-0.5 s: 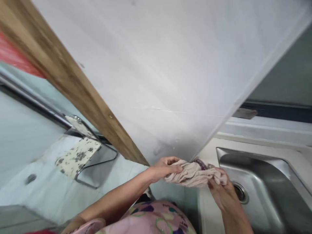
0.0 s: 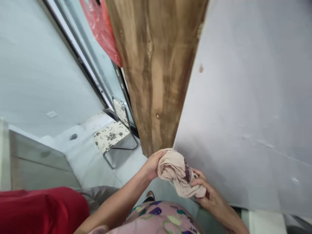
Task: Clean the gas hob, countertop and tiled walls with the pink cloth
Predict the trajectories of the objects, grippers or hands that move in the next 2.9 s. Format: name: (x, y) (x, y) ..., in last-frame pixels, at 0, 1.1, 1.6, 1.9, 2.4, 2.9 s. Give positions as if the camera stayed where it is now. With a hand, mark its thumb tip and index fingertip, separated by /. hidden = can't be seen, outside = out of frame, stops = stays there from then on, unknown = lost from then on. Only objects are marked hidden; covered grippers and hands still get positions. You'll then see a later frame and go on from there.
pink cloth with purple patch: (178, 173) (119, 126) (100, 111) (88, 116) (77, 119) (39, 129)
left hand: (168, 151)/(171, 151) (109, 120)/(117, 123) (86, 106)/(89, 112) (83, 107)/(89, 111) (70, 113)/(80, 115) (33, 126)/(42, 126)
right hand: (196, 197)/(191, 189) (127, 119)/(128, 121) (108, 109)/(108, 112) (88, 109)/(88, 116) (76, 113)/(77, 120) (40, 126)/(47, 130)

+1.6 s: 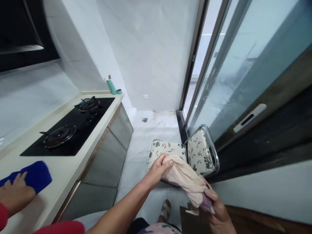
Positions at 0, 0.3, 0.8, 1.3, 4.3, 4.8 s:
pink cloth with purple patch: (188, 182) (165, 179) (153, 144) (129, 118) (154, 74) (162, 71)
left hand: (174, 162)/(172, 162) (170, 155)/(171, 153) (152, 133)/(159, 136) (127, 114)/(132, 116) unknown
right hand: (205, 189)/(197, 179) (174, 164)/(165, 169) (157, 133)/(153, 139) (130, 117)/(132, 121) (154, 74)/(155, 76) (166, 68)/(166, 72)

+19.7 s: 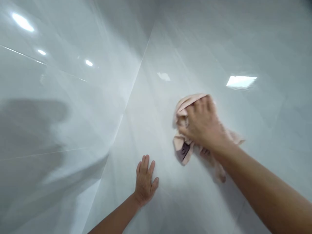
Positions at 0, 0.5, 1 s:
pink cloth with purple patch: (197, 130) (162, 89) (128, 127)
left hand: (155, 176)/(155, 163) (161, 188)/(155, 168) (159, 191)/(159, 173)
right hand: (177, 124)/(183, 107) (149, 81)/(157, 77) (117, 129)/(122, 114)

